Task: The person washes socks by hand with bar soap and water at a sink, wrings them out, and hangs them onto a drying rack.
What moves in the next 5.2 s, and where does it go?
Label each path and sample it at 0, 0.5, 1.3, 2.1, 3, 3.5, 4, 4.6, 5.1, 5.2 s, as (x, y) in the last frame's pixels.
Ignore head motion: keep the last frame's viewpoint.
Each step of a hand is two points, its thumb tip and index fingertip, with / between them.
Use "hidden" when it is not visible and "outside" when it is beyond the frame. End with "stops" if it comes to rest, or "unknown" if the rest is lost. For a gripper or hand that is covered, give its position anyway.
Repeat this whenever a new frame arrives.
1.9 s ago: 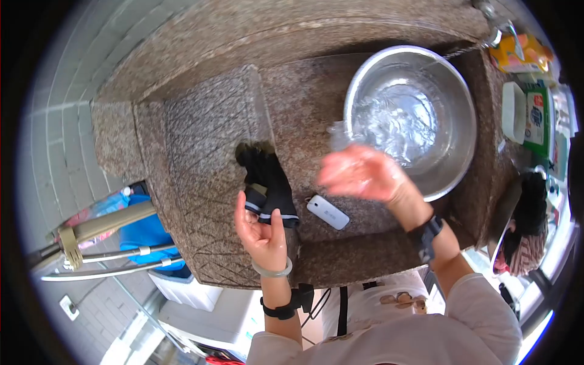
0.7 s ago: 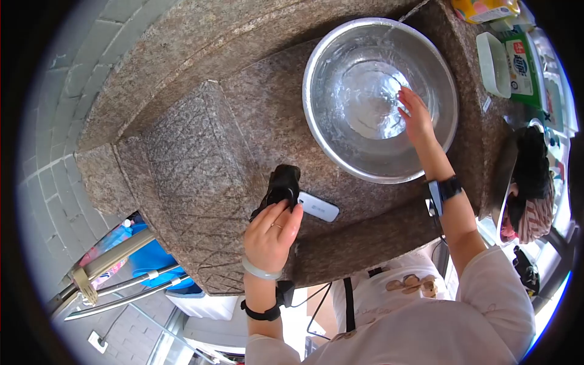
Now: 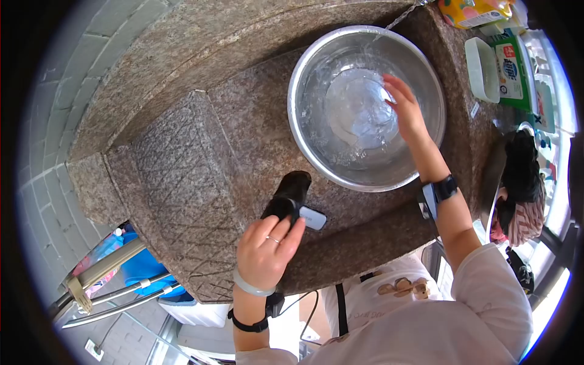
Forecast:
black sock with olive heel and toe: (293, 192) (283, 163) (286, 186) (283, 175) (286, 193) (284, 209) (279, 168) (266, 266) (226, 276) (214, 275)
black sock with olive heel and toe: (285, 197) (279, 175) (277, 183) (279, 179) (280, 199) (275, 211) (276, 171) (262, 278) (223, 280) (213, 279)
left hand: (289, 233)/(299, 220) (285, 185)/(273, 166) (277, 191)/(262, 179) (270, 214)/(263, 200) (295, 230)/(298, 223) (295, 235)/(296, 229) (292, 193)/(291, 182) (242, 296)/(212, 285) (255, 278)/(196, 236) (253, 292)/(192, 239)
right hand: (389, 87)/(382, 79) (316, 152)/(295, 162) (334, 139)/(320, 134) (361, 112)/(356, 101) (377, 99)/(373, 93) (317, 158)/(302, 158) (342, 139)/(329, 154) (299, 242)/(276, 221) (243, 289)/(210, 283) (230, 288)/(202, 276)

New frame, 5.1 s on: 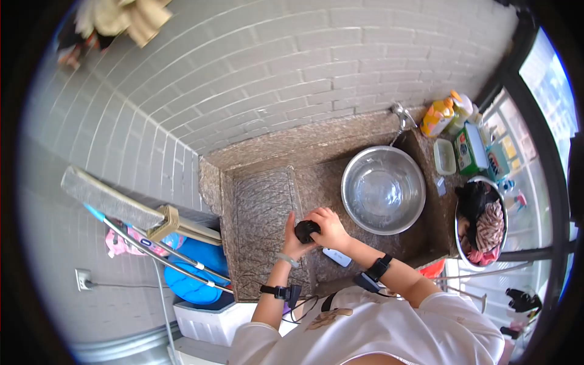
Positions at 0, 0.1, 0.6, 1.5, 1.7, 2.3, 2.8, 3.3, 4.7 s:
black sock with olive heel and toe: (308, 230) (303, 226) (310, 229) (308, 252) (310, 248) (331, 249) (324, 236) (328, 250) (318, 254)
black sock with olive heel and toe: (305, 233) (301, 229) (306, 232) (305, 254) (307, 250) (328, 254) (324, 236) (328, 250) (318, 254)
left hand: (317, 243)/(296, 214) (317, 241)/(297, 210) (314, 248)/(315, 234) (319, 265)/(310, 257) (322, 261)/(314, 255) (337, 249)/(340, 247) (317, 234)/(314, 229) (325, 251)/(324, 241) (320, 248)/(325, 243)
right hand: (317, 231)/(307, 220) (309, 233)/(301, 220) (314, 228)/(312, 215) (413, 126)/(414, 126) (415, 125)/(415, 124) (342, 247)/(323, 235) (329, 245)/(324, 242) (325, 246)/(323, 252) (321, 258)/(322, 264)

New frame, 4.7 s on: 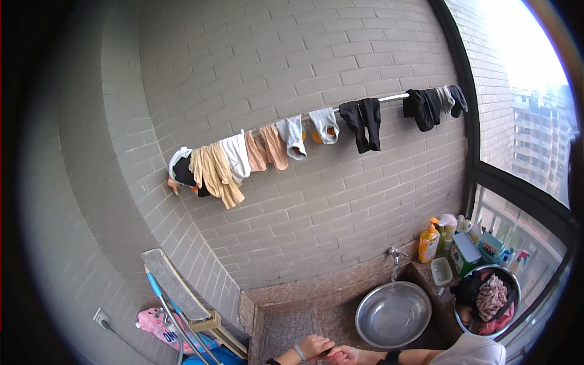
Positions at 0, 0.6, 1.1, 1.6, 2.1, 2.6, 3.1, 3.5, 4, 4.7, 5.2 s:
black sock with olive heel and toe: (327, 351) (327, 359) (329, 363) (332, 360) (340, 326) (338, 327) (314, 347) (326, 345) (334, 354) (337, 340) (328, 348)
black sock with olive heel and toe: (327, 351) (327, 359) (329, 363) (332, 360) (340, 326) (338, 327) (312, 350) (324, 348) (333, 360) (336, 343) (327, 351)
left hand: (329, 349)/(333, 345) (332, 353)/(329, 358) outside (332, 362)/(333, 355) (349, 329)/(340, 328) (344, 328)/(338, 328) (314, 359)/(309, 353) (327, 358)/(316, 351) (321, 354)/(327, 353) (305, 352)/(305, 352) (298, 353)/(294, 349)
right hand: (328, 353)/(329, 357) (340, 352)/(322, 343) outside/(332, 364) outside (338, 329)/(349, 333) (337, 326)/(345, 330) (365, 348)/(357, 341) (351, 334)/(345, 336) (352, 353)/(354, 350) (372, 314)/(369, 312) (366, 343)/(363, 338)

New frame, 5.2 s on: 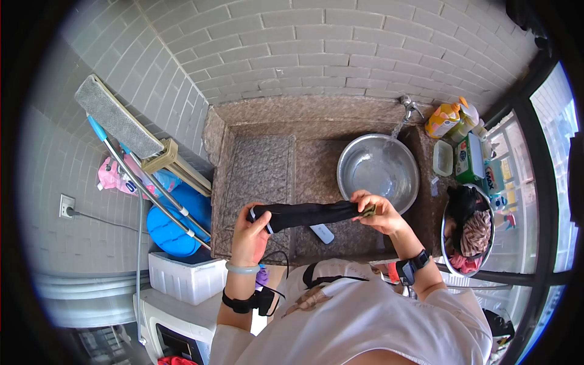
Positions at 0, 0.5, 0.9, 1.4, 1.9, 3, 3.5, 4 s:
black sock with olive heel and toe: (310, 214) (297, 230) (312, 211) (324, 202) (316, 210) (338, 204) (321, 203) (317, 198)
black sock with olive heel and toe: (308, 219) (295, 237) (292, 236) (275, 247) (267, 240) (282, 250) (281, 246) (281, 241)
left hand: (269, 215)/(264, 206) (260, 206)/(259, 200) (257, 211)/(256, 205) (234, 213)/(238, 223) (235, 217)/(240, 211) (276, 232)/(278, 223) (257, 233)/(255, 212) (240, 224)/(251, 223)
right hand: (360, 220)/(359, 211) (349, 237)/(344, 228) (364, 208)/(363, 202) (389, 180)/(386, 175) (366, 189)/(365, 185) (389, 181)/(386, 180) (378, 189)/(376, 191) (376, 179)/(372, 180)

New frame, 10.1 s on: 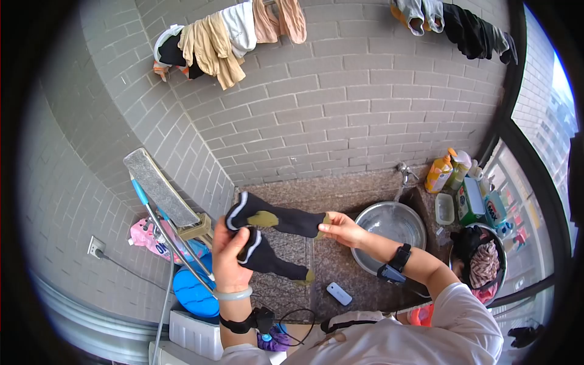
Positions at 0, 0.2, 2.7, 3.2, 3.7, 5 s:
black sock with olive heel and toe: (278, 218) (280, 218) (371, 17) (373, 16) (357, 20) (357, 20)
black sock with olive heel and toe: (272, 262) (255, 264) hidden hidden (274, 263) (309, 253)
left hand: (246, 230)/(242, 216) (225, 234)/(220, 220) unknown
right hand: (322, 226)/(315, 220) (340, 199)/(334, 202) unknown

